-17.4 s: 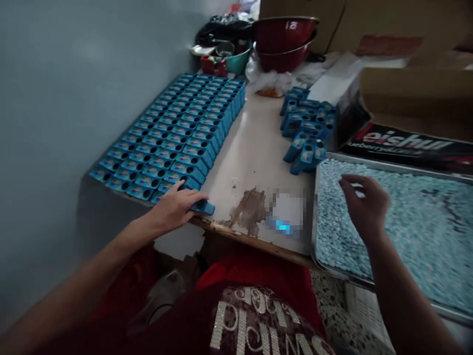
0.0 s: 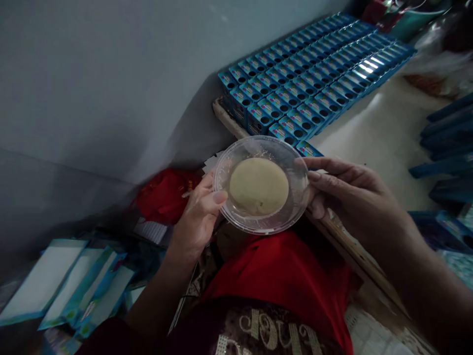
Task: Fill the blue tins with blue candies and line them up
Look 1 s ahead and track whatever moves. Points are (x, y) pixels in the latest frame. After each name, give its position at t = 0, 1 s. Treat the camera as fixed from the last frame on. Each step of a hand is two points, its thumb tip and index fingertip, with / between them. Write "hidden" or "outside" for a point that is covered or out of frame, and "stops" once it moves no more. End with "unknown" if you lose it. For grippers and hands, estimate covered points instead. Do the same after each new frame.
clear plastic bowl with pale yellow food: (260, 185) (271, 213)
left hand: (228, 193)/(235, 166) (248, 227)/(248, 201)
right hand: (301, 175)/(293, 171) (290, 206)/(291, 197)

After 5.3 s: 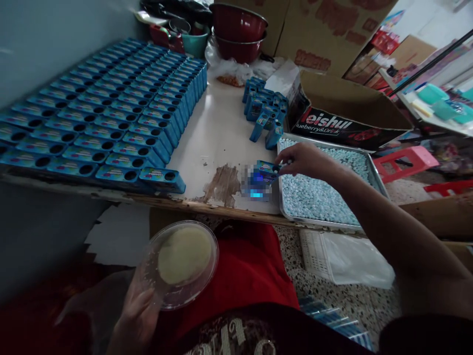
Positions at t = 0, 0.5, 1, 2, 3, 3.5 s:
blue tin: (266, 171) (268, 172) (268, 172) (268, 172) (177, 158) (172, 167)
right hand: (279, 172)/(275, 168) (306, 147)/(314, 154) (299, 172)/(301, 171) (295, 165)/(294, 155) (169, 157)/(174, 153) (262, 130)/(256, 123)

